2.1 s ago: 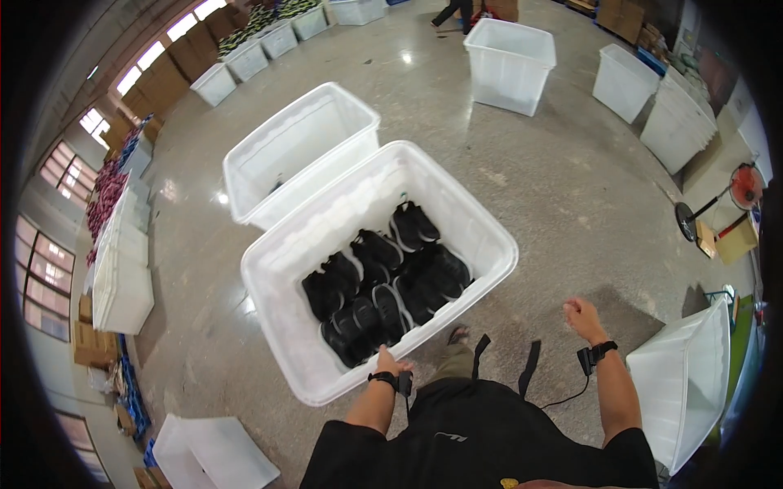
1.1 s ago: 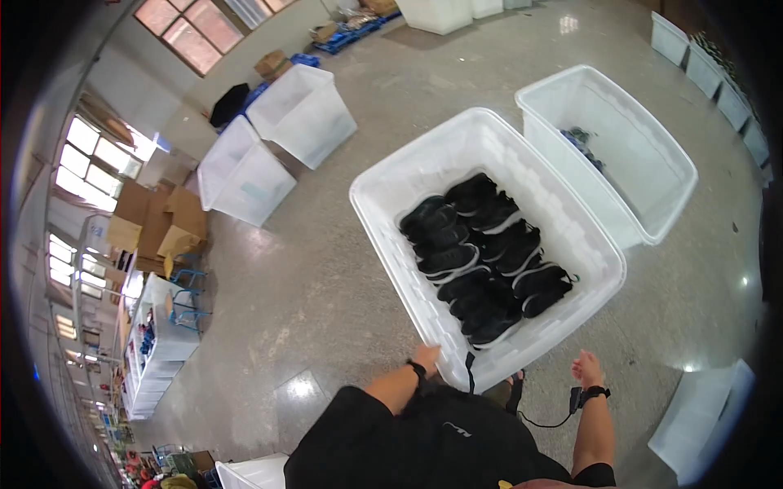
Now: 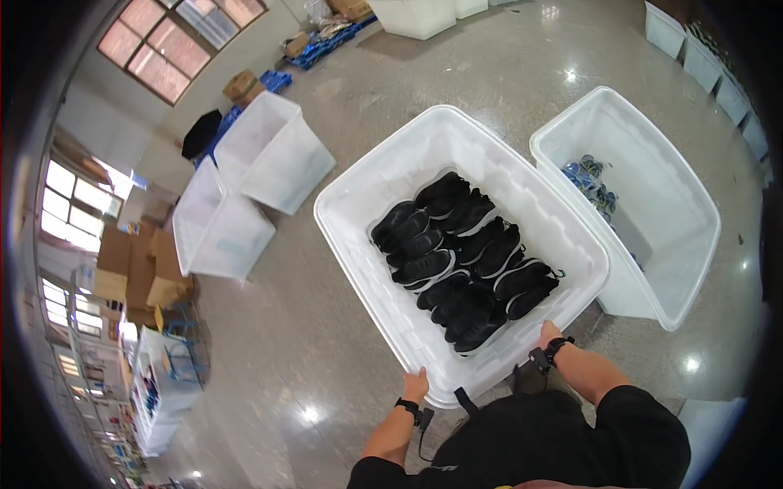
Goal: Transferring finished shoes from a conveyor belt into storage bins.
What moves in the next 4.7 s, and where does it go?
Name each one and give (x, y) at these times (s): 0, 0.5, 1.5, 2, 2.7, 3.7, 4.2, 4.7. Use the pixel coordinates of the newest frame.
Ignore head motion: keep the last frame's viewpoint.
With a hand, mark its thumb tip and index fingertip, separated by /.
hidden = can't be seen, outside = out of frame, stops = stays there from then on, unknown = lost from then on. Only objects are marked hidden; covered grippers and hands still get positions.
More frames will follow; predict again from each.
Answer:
white plastic bin of black sneakers: (462, 254) (484, 248) (484, 270) (493, 291) (508, 296) (273, 397) stops
left hand: (431, 361)/(416, 366) (407, 342)/(388, 340) (414, 356)/(395, 354) (416, 359)/(398, 356) (472, 384)/(469, 373) (606, 459)/(605, 453) outside outside
right hand: (545, 339)/(553, 327) (534, 330)/(530, 342) (530, 341)/(539, 346) (532, 340)/(538, 344) (573, 461)/(569, 464) outside outside outside

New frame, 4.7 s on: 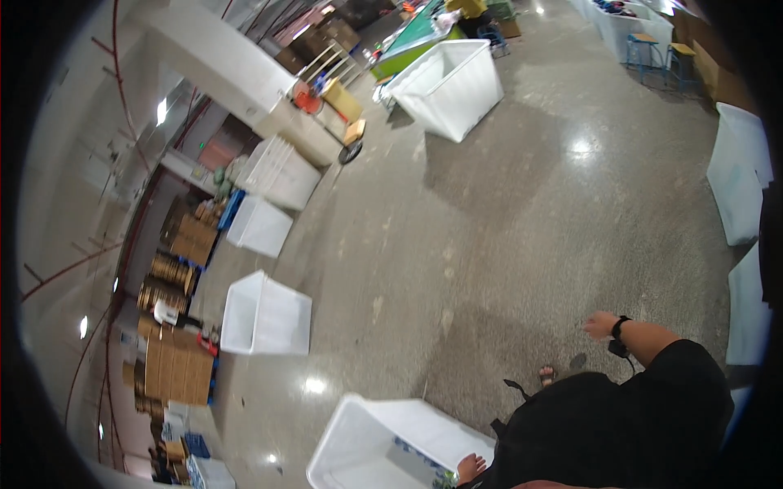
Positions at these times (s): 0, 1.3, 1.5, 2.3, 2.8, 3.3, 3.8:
left hand: (476, 451)/(475, 449) (390, 243)/(392, 247) (387, 232)/(389, 236) (344, 166)/(346, 168) (357, 145)/(359, 146) (343, 118)/(344, 119) (369, 88)/(370, 90)
right hand: (591, 333)/(592, 330) (513, 162)/(518, 166) (473, 114)/(479, 116) (447, 130)/(451, 129) (384, 88)/(385, 90) (393, 78)/(394, 80) (409, 72)/(410, 74)

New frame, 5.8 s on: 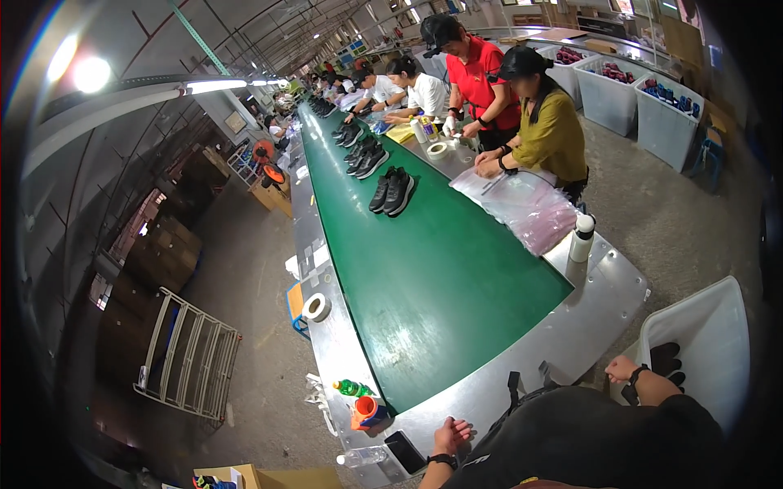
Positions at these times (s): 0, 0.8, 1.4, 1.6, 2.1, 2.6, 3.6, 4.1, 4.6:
right hand: (607, 369)/(609, 374) (616, 388)/(616, 393) (608, 386)/(608, 389) stops

